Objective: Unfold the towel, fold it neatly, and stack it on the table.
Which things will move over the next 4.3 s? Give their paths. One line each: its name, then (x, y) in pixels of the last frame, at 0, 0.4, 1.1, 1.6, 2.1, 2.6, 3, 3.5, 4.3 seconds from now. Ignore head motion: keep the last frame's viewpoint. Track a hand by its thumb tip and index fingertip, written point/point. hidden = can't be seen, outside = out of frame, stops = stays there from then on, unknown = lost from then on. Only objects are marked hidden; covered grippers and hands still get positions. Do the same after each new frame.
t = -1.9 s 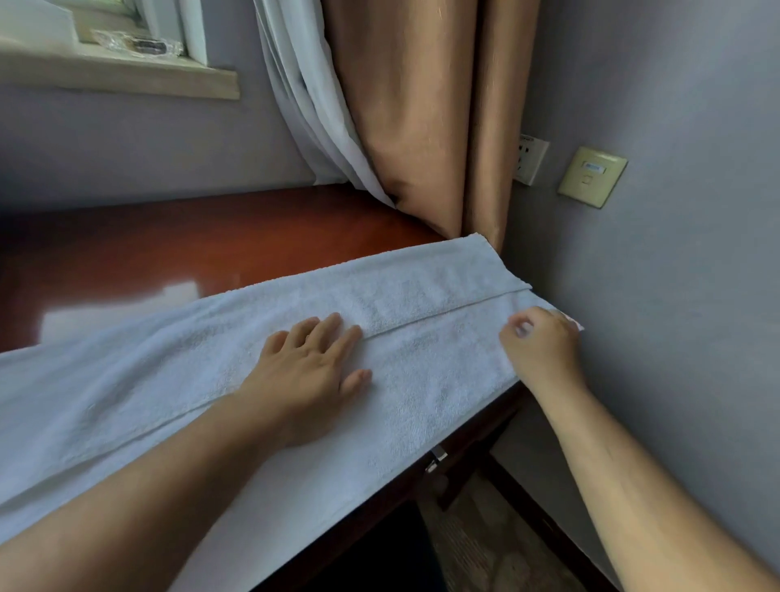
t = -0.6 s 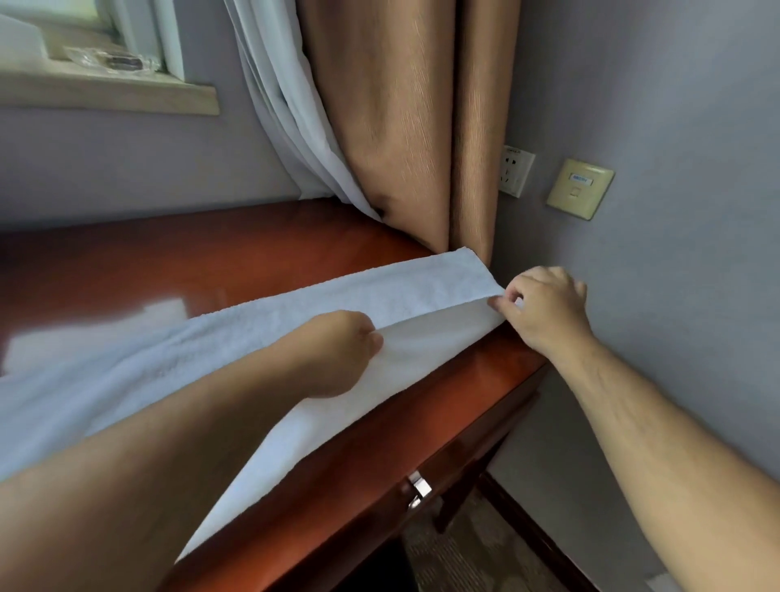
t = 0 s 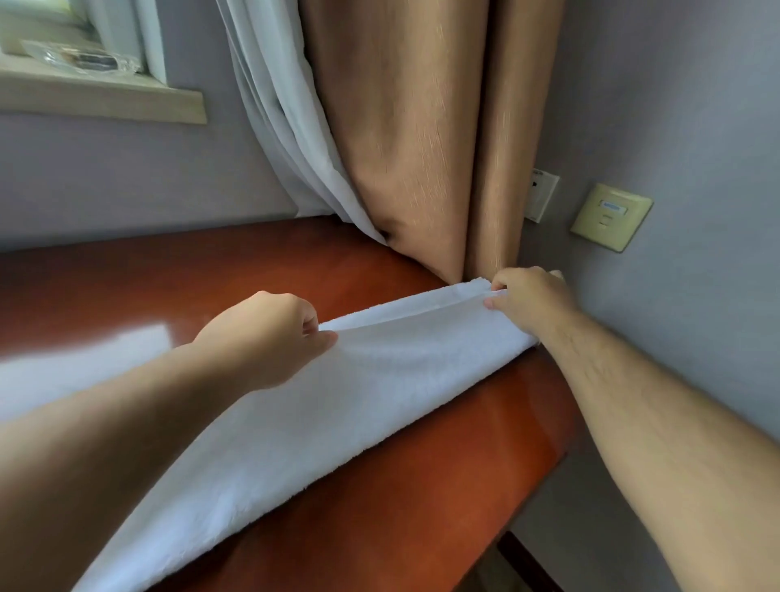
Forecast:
left hand: (332, 326)/(300, 343) (316, 334)/(280, 354) (316, 344)/(287, 364) (306, 347)/(285, 367) stops
right hand: (485, 294)/(493, 298) (478, 294)/(500, 289) (544, 312)/(530, 298) (532, 322)/(528, 338) (550, 342)/(538, 334) (543, 298)/(537, 305) (516, 292)/(525, 311) (530, 335)/(531, 341) (537, 306)/(523, 325)

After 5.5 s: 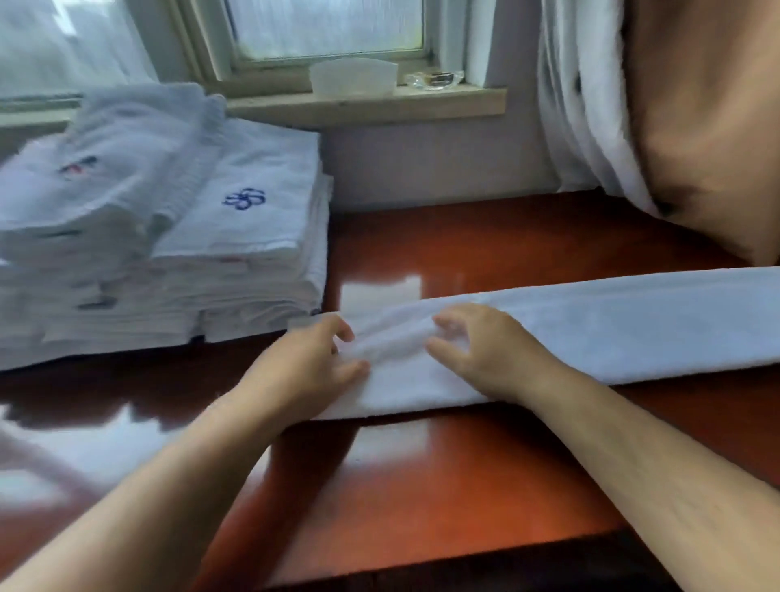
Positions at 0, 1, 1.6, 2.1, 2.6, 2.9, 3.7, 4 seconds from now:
white towel with red flower logo: (585, 336) (575, 342) (572, 337) (551, 340) (559, 345) (542, 358) (525, 372) (530, 374)
left hand: (368, 362)/(350, 342) (360, 414)/(351, 387) (322, 301)/(306, 304) (310, 334)/(275, 328) (311, 335)/(284, 323) (284, 332)/(241, 280) (330, 344)/(323, 287) (271, 355)/(290, 325)
right hand: (429, 340)/(435, 319) (384, 385)/(399, 359) (391, 313)/(410, 313) (383, 327)/(389, 322) (387, 335)/(389, 330) (370, 344)/(369, 355) (391, 308)/(353, 385) (366, 341)/(364, 394)

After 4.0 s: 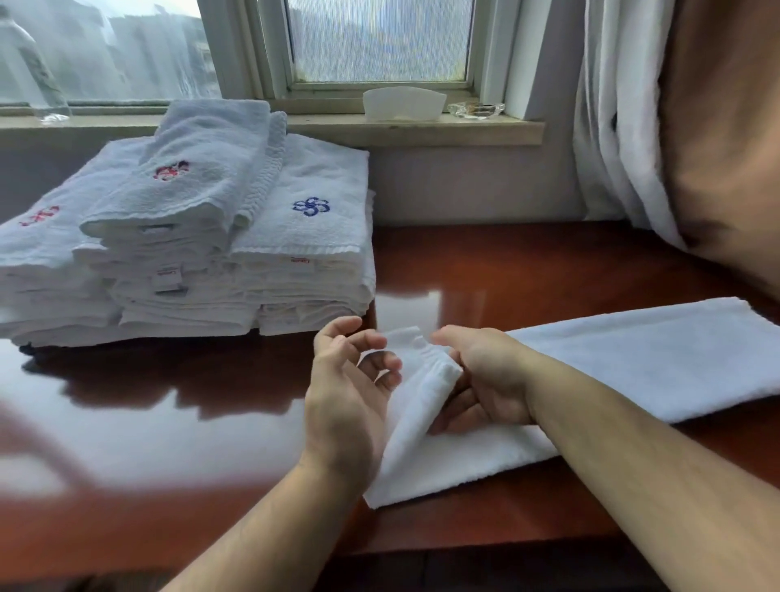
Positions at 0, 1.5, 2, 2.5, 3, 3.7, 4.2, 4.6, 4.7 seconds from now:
white towel with red flower logo: (585, 378) (588, 353) (608, 350) (616, 345) (615, 350) (624, 348) (608, 321) (492, 282) (440, 265)
left hand: (353, 343)/(365, 319) (525, 367)/(540, 326) (579, 349)/(581, 317) (602, 351)/(607, 317) (599, 362)/(601, 325) (503, 319)/(455, 309) (504, 271)/(508, 277) (393, 210)/(411, 241) (373, 252)/(376, 267)
right hand: (424, 341)/(418, 390) (668, 321)/(648, 333) (718, 304)/(709, 320) (733, 300)/(735, 325) (714, 303)/(740, 339) (574, 339)/(574, 330) (543, 390)/(545, 341) (476, 280)/(485, 298) (454, 263)/(456, 263)

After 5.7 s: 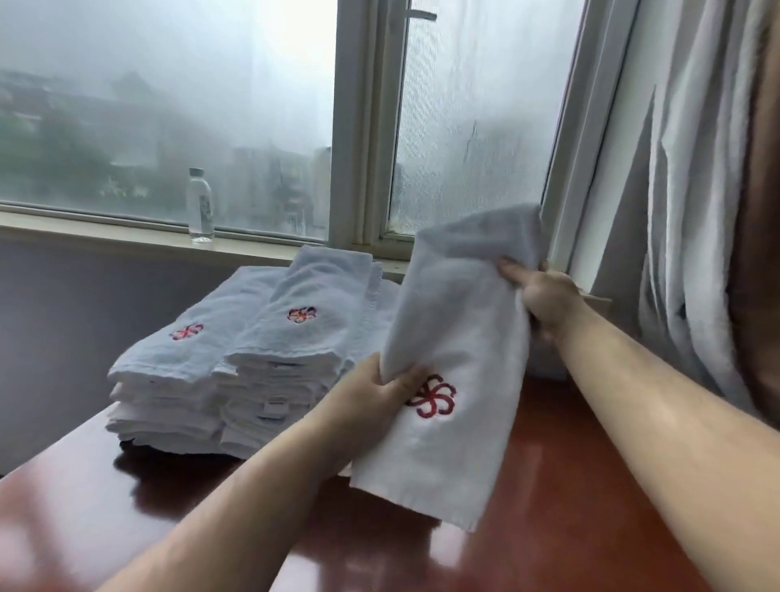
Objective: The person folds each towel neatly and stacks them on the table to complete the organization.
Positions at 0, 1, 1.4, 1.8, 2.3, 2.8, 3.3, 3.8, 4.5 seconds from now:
white towel with red flower logo: (453, 360) (404, 342) (410, 340) (409, 347) (406, 333) (406, 333) (406, 333) (406, 333) (397, 347)
left hand: (436, 363)/(427, 371) (360, 333)/(363, 336) (406, 339)/(404, 322) (412, 353)/(399, 319) (407, 368)/(388, 332) (455, 439)/(445, 402) (391, 512)/(392, 472) (431, 454)/(438, 432) (376, 296)/(372, 291)
right hand: (495, 261)/(491, 261) (417, 291)/(427, 293) (426, 280)/(436, 267) (386, 293)/(391, 281) (445, 356)/(429, 346) (529, 438)/(520, 422) (535, 480)/(536, 492) (530, 446)/(524, 456) (395, 302)/(398, 311)

